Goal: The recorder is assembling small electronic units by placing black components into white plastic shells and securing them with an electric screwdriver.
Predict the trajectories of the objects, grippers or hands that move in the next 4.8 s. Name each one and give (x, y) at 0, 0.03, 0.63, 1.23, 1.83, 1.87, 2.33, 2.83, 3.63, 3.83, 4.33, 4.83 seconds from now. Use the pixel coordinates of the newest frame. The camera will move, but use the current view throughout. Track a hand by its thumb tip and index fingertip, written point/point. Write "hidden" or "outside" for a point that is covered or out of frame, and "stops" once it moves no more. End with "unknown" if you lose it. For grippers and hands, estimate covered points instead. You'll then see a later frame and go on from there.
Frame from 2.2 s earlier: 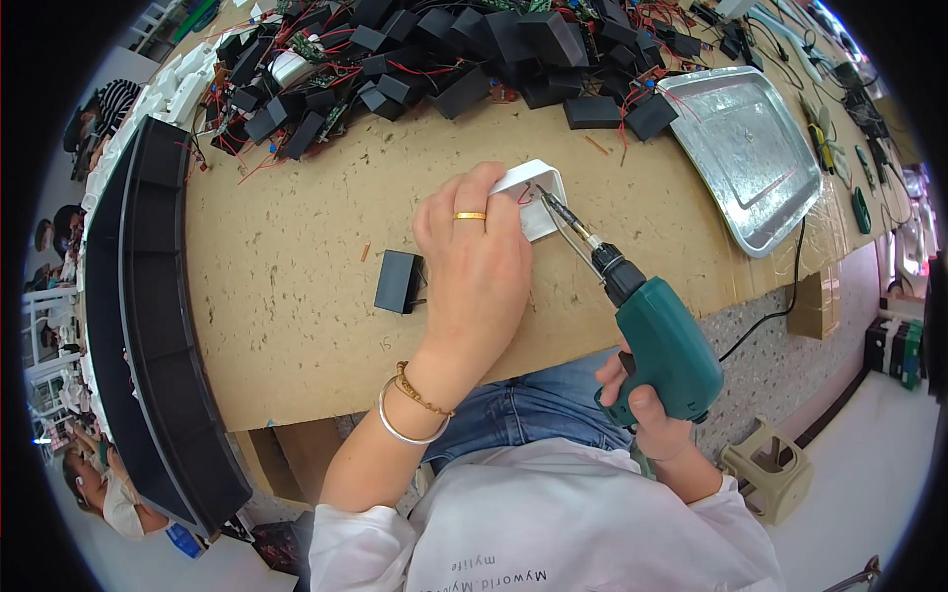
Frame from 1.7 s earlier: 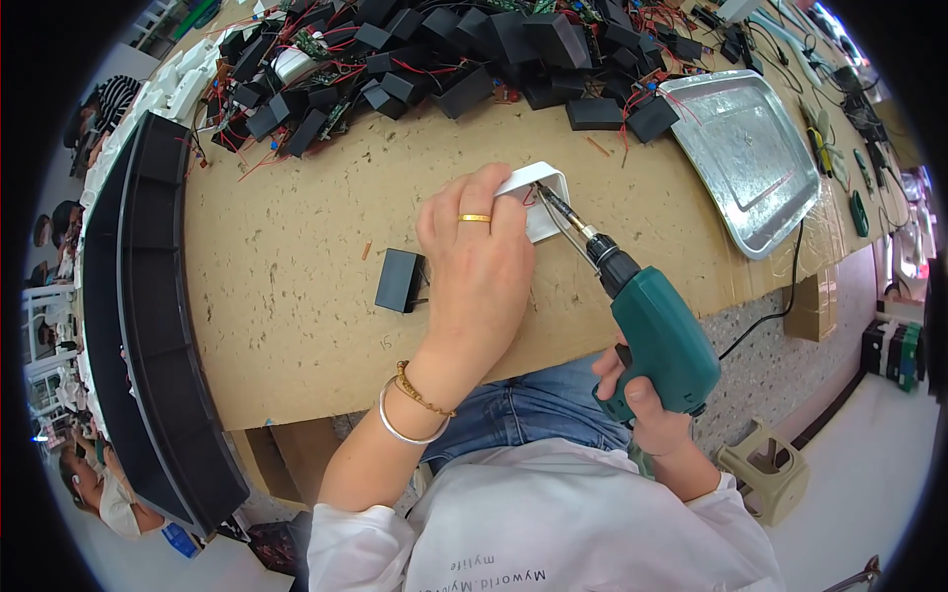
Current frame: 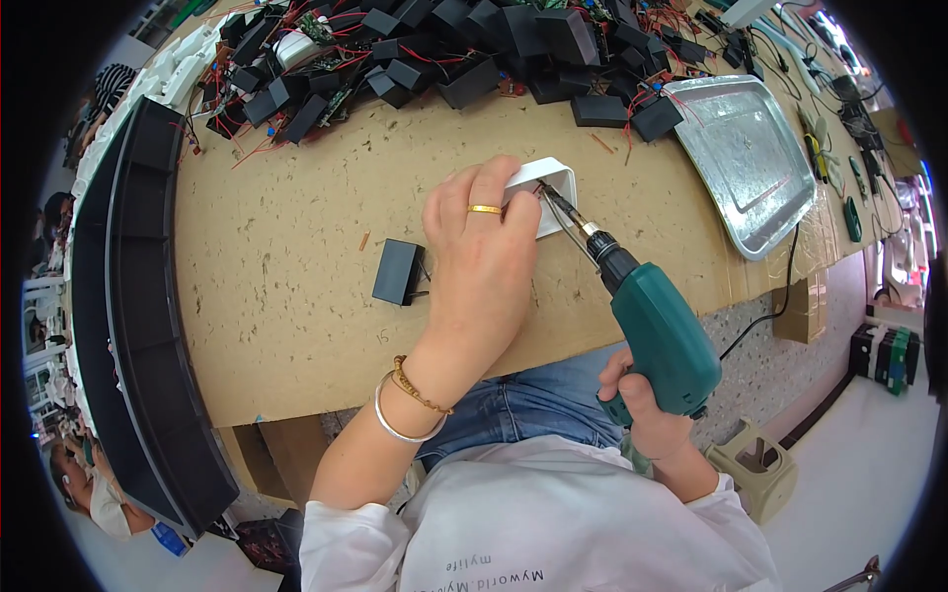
green soldering gun: (659, 330) (659, 332) (656, 340) (657, 340) (658, 340) (658, 340) (656, 335) (657, 335) (663, 348) (698, 385) (730, 380) (731, 376)
right hand: (618, 384)/(615, 346) (614, 385)/(614, 350) (610, 392)/(612, 357) (609, 392)/(612, 357) (612, 393)/(614, 350) (611, 392)/(614, 350) (612, 388)/(613, 351) (610, 384)/(613, 352) (616, 403)/(615, 363) (649, 444)/(639, 369) (690, 442)/(677, 350) (696, 431)/(681, 348)

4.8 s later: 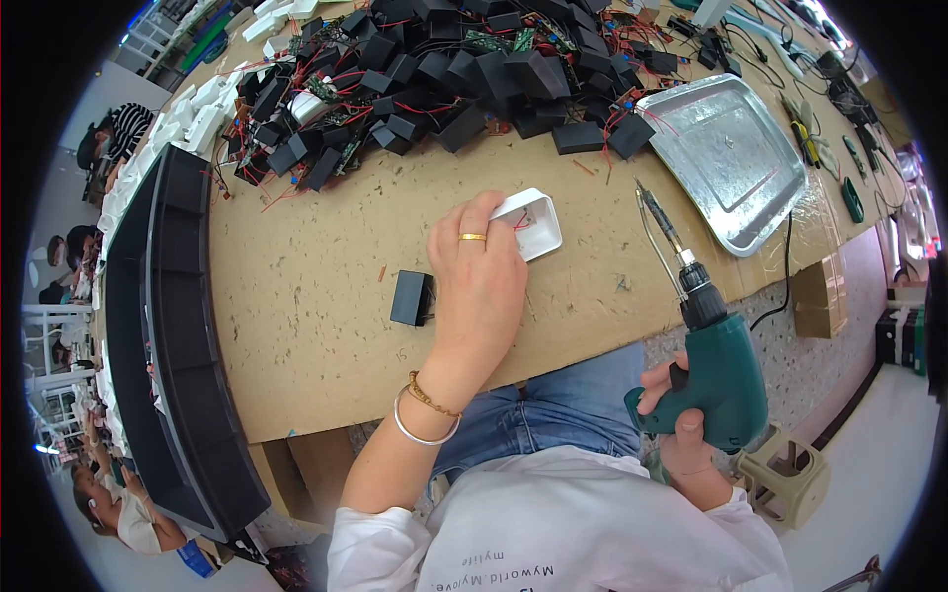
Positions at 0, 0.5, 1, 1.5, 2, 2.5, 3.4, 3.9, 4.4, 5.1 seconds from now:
green soldering gun: (723, 369) (706, 357) (709, 306) (697, 266) (691, 278) (676, 279) (684, 270) (681, 271) (682, 268) (690, 260)
white plastic shell: (529, 225) (507, 236) (125, 288) (160, 362) stops
black component with wires: (412, 297) (393, 303) (196, 335) (171, 435) stops
white plastic shell: hidden hidden hidden hidden hidden (193, 83) (412, 233) stops
black component with wires: hidden hidden hidden hidden hidden hidden hidden hidden (213, 54) (253, 244)
left hand: (506, 250)/(506, 234) (495, 279)/(473, 221) (115, 317)/(109, 305) (123, 392)/(117, 393) (210, 127)/(210, 132) (213, 94)/(203, 109) (375, 155)/(354, 141) (364, 86)/(367, 79) (238, 43)/(269, 47) (273, 266)/(280, 263)
right hand: (689, 423)/(675, 348) (686, 408)/(669, 341) (691, 344)/(672, 304) (677, 297)/(666, 264) (696, 319)/(649, 295) (692, 310)/(642, 289) (697, 303)/(634, 271) (694, 305)/(631, 271) (700, 302)/(635, 271) (704, 295)/(640, 262)

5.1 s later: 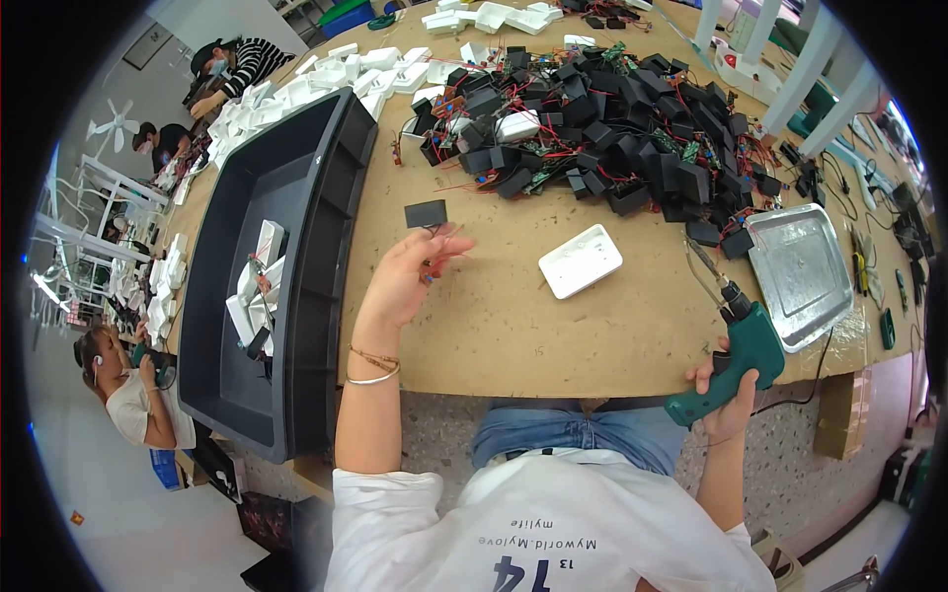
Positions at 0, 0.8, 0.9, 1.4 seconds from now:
black component with wires: (427, 215) (433, 230) (427, 234) hidden
left hand: (442, 241)/(443, 240) (427, 268)/(424, 261) (433, 282)/(430, 274) (508, 256)/(505, 250)

